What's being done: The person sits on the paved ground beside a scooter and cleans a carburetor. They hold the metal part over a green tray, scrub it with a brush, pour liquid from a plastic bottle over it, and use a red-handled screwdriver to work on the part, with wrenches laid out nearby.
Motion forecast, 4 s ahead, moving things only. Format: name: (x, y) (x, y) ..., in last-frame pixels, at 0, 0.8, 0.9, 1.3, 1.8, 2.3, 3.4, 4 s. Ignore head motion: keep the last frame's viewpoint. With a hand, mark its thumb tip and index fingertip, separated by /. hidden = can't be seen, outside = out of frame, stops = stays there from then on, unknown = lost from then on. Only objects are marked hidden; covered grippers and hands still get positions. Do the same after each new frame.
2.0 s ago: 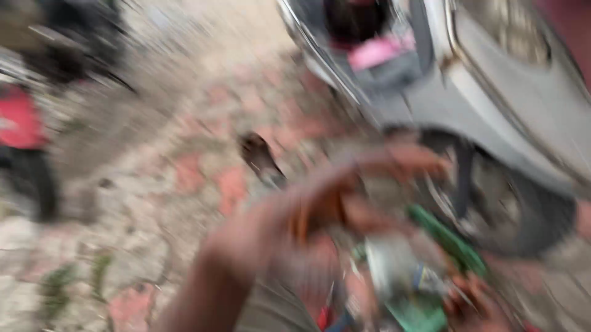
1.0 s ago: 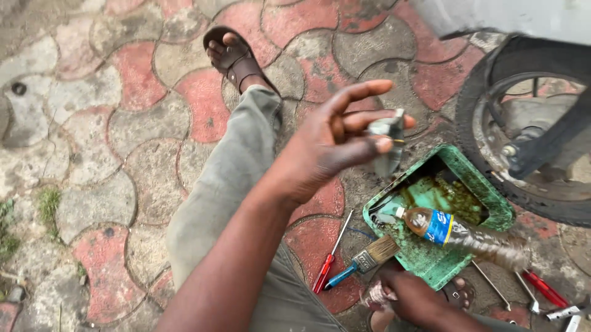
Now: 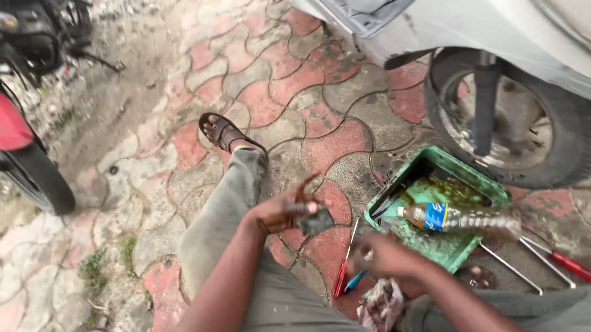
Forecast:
metal carburetor float bowl: (315, 220) (349, 226) (354, 231) (368, 251) (406, 236) (406, 222) (419, 204) (374, 207)
metal carburetor body: (279, 214) (279, 214) (279, 214) (279, 214) (279, 214) (289, 210) (336, 210) (334, 205)
left hand: (311, 205)/(319, 169) (344, 206)/(348, 199) (349, 211)/(345, 203) (362, 222)/(359, 212) (283, 197)/(271, 208) (292, 196)/(283, 207) (332, 194)/(362, 200) (337, 194)/(354, 201)
right hand: (355, 262)/(354, 255) (359, 230)/(354, 219) (361, 234)/(358, 224) (374, 241)/(372, 241) (431, 233)/(409, 218) (423, 228)/(407, 206) (430, 218)/(417, 176) (379, 224)/(375, 181)

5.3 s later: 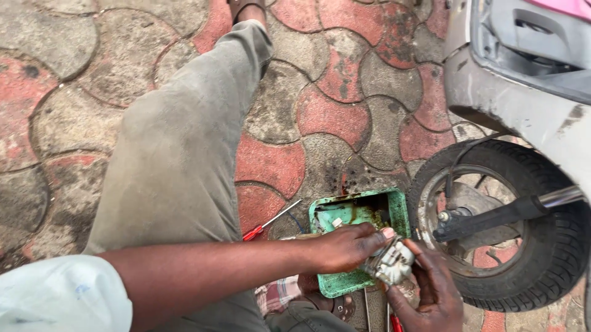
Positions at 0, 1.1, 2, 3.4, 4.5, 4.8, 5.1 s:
metal carburetor float bowl: (394, 263) (386, 257) outside outside (442, 206) (378, 179) (362, 193)
metal carburetor body: (379, 258) (426, 283) hidden hidden hidden hidden outside
plastic bottle with blue label: (344, 226) (344, 226) (344, 226) (344, 226) (413, 233) (423, 225) (419, 224)
left hand: (385, 233)/(375, 240) (396, 240)/(405, 255) outside outside (474, 193)/(441, 188) (405, 153)/(382, 149) (374, 156)/(365, 160)
right hand: (392, 281)/(416, 243) (374, 309)/(483, 260) outside (251, 314)/(253, 287) (392, 233)/(417, 226) (388, 232)/(406, 229) (364, 202)/(372, 199)

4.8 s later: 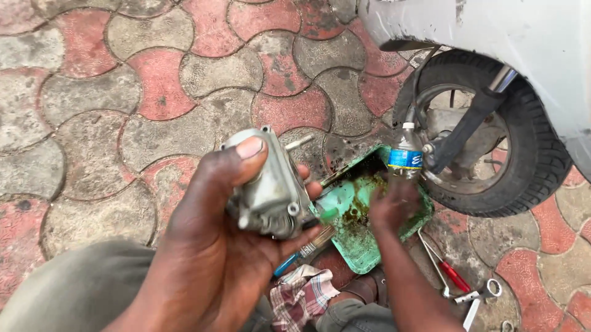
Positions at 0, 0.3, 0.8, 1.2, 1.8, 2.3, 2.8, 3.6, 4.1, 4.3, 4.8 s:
metal carburetor float bowl: (266, 175) (274, 186) (283, 188) (319, 188) (338, 207) (343, 195) (331, 192) (343, 185) (356, 206) (367, 204) (363, 207)
metal carburetor body: (275, 214) (290, 217) (295, 222) (323, 219) (340, 238) (348, 217) (336, 214) (332, 209) (354, 224) (357, 211) (350, 211)
left hand: (250, 156)/(274, 146) (256, 160)/(277, 156) (274, 166)/(291, 175) (316, 171)/(329, 178) (345, 194)/(342, 190) (365, 196)/(329, 187) (351, 191)/(315, 190) (352, 183)/(331, 173) (380, 203)/(346, 191) (385, 202)/(357, 204) (384, 206)/(352, 212)
right hand: (381, 188)/(394, 178) (351, 172)/(357, 166) (374, 209)/(378, 202) (369, 218)/(365, 213) (389, 218)/(388, 213) (379, 230)/(382, 215) (362, 237)/(363, 220) (353, 223)/(355, 213) (409, 243)/(412, 230) (387, 248)/(395, 234) (370, 250)/(375, 243)

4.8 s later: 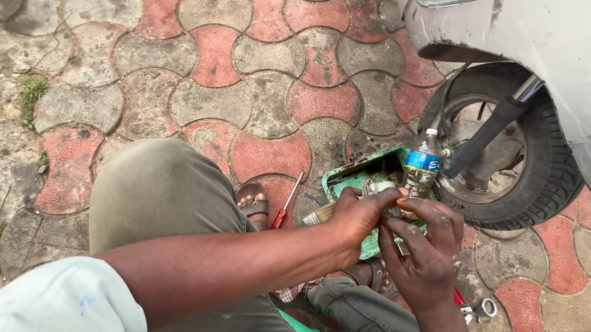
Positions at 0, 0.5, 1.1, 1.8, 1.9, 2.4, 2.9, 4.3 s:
metal carburetor float bowl: (382, 192) (381, 187) (395, 204) (396, 209) (391, 209) (393, 211) (403, 202) (374, 205)
metal carburetor body: (369, 194) (370, 188) (380, 213) (383, 216) (379, 217) (379, 219) (379, 204) (353, 207)
left hand: (403, 190)/(370, 198) (400, 188)/(372, 194) (388, 179)/(395, 200) (383, 190)/(386, 207) (381, 190)/(391, 209) (382, 192)/(395, 209) (384, 162)/(393, 188) (368, 162)/(380, 186)
right hand: (383, 226)/(389, 219) (375, 228)/(382, 214) (391, 239)/(394, 221) (384, 235)/(394, 221) (382, 238)/(391, 223) (381, 240)/(388, 225) (476, 209)/(473, 204) (365, 227)/(372, 214)

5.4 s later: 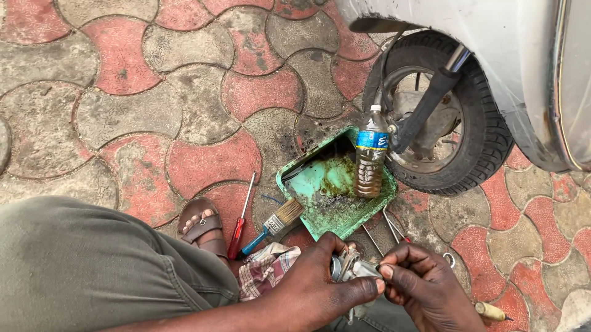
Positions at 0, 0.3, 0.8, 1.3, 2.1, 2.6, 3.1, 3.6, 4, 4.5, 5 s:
metal carburetor float bowl: (366, 272) (364, 270) (363, 264) (364, 266) (370, 272) (365, 266) (378, 277) (378, 269) (369, 264) (374, 253) (362, 247)
metal carburetor body: (344, 267) (343, 264) (342, 258) (343, 260) (348, 265) (345, 261) (355, 271) (361, 271) (346, 260) (354, 251) (344, 244)
small metal screw: (378, 267) (377, 264) (424, 261) (387, 267) (385, 268) hidden hidden hidden hidden hidden hidden
small metal screw: hidden hidden hidden hidden hidden hidden hidden hidden hidden (378, 184) (366, 232)
left hand: (374, 287)/(355, 258) (373, 284)/(354, 257) (377, 275)/(348, 254) (376, 280)/(349, 255) (382, 292)/(355, 256) (379, 295)/(351, 248) (369, 294)/(360, 256) (358, 280)/(348, 247) (362, 281)/(351, 245) (391, 279)/(361, 237) (380, 275)/(343, 233)
right hand: (390, 267)/(387, 267) (391, 266)/(386, 264) (437, 271)/(436, 264) (406, 274)/(401, 265) (399, 270)/(394, 264) (394, 263)/(393, 274) (326, 185)/(323, 182) (290, 183)/(291, 179) (304, 183)/(305, 178) (382, 193)/(384, 185) (379, 236)/(374, 228)

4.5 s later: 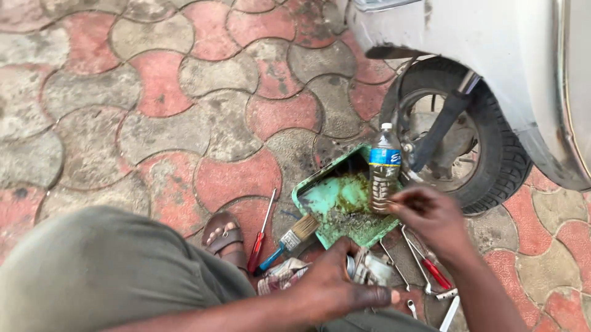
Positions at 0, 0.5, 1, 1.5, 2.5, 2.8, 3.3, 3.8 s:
metal carburetor float bowl: (377, 269) (365, 263) (365, 262) (362, 258) (361, 257) (361, 257) (364, 253) (307, 129)
metal carburetor body: (357, 267) (349, 259) (349, 259) (350, 255) (349, 252) (350, 253) (349, 248) (302, 162)
small metal screw: (386, 202) (371, 249) (361, 246) hidden hidden hidden hidden hidden
left hand: (391, 295)/(367, 254) (381, 291)/(349, 249) (379, 292)/(345, 248) (380, 287)/(345, 245) (380, 280)/(345, 241) (382, 281)/(346, 240) (380, 279)/(346, 239) (323, 145)/(304, 131)
right hand: (391, 211)/(392, 203) (384, 253)/(379, 245) (373, 252)/(368, 249) (359, 246)/(374, 245) (361, 248)/(376, 236) (362, 245)/(376, 238) (369, 237)/(380, 233) (285, 301)/(287, 269)

